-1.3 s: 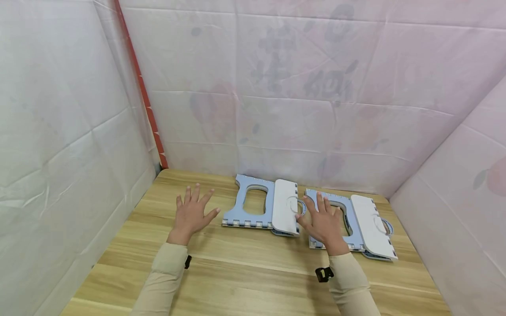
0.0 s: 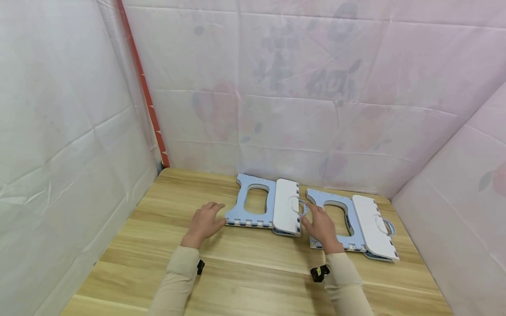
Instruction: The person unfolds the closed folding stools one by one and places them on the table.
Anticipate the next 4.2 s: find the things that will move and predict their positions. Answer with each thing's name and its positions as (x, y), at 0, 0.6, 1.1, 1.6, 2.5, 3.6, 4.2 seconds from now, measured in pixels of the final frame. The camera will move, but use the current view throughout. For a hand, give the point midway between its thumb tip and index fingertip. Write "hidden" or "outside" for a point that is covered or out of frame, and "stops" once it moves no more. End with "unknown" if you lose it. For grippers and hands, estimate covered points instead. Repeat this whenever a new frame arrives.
left hand: (232, 215) (242, 215) (244, 217) (244, 218) stops
right hand: (313, 212) (310, 210) (309, 209) (308, 213) (301, 222) (303, 223) (303, 219)

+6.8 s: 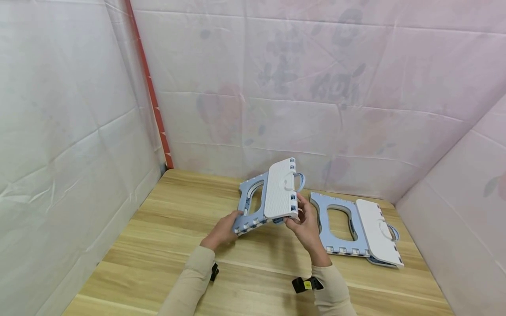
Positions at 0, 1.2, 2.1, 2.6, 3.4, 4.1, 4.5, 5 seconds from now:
blue and white folding stool: (269, 197) (266, 195) (262, 194) (257, 193) (253, 191) (249, 190) stops
right hand: (300, 208) (293, 203) (282, 199) (273, 196) (262, 193) (256, 193) (254, 192) (252, 192)

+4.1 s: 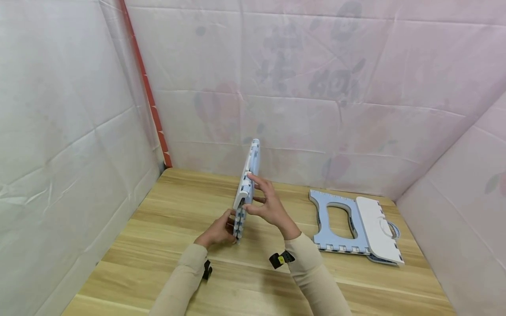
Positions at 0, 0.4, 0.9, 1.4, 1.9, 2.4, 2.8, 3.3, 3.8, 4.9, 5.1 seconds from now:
left hand: (244, 231) (243, 231) (243, 232) (243, 231) (242, 224) stops
right hand: (254, 192) (252, 192) (250, 192) (250, 192) (249, 191) (250, 191) (249, 191) (253, 193) (255, 205) (246, 220) (246, 220)

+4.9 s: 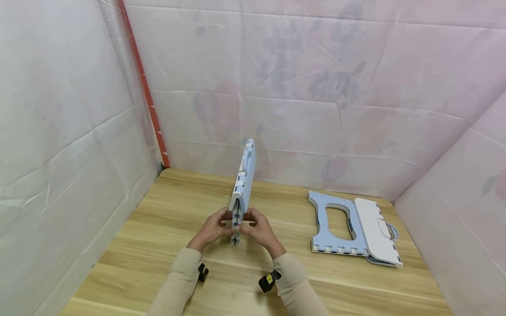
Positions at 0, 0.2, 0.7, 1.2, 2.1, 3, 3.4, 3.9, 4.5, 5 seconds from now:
left hand: (244, 224) (244, 224) (244, 225) (242, 225) (235, 225) (227, 223) (226, 223) (225, 221) (223, 220) (222, 217)
right hand: (246, 222) (245, 222) (246, 223) (246, 223) (255, 224) (256, 223) (258, 223) stops

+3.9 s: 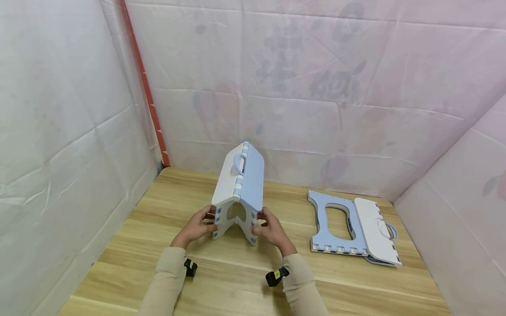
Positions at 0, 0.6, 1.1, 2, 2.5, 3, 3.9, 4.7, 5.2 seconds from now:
left hand: (225, 222) (224, 220) (222, 217) (220, 215) (220, 215) (221, 211) (222, 196) (232, 192) (235, 193)
right hand: (260, 223) (261, 223) (261, 223) (262, 220) (261, 220) (263, 213) (269, 203) (256, 195) (249, 193)

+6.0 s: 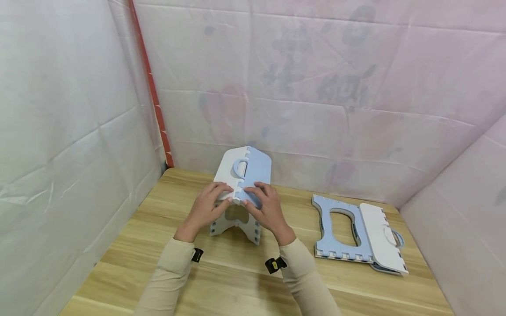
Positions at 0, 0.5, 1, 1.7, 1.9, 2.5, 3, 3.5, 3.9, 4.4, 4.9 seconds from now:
left hand: (239, 197) (239, 199) (237, 199) (236, 197) (240, 204) (258, 216) (273, 223) (289, 227) (293, 230) (301, 235) (308, 239)
right hand: (252, 197) (250, 200) (248, 199) (249, 201) (255, 205) (277, 213) (293, 217) (306, 219) (314, 221) (328, 226) (337, 232)

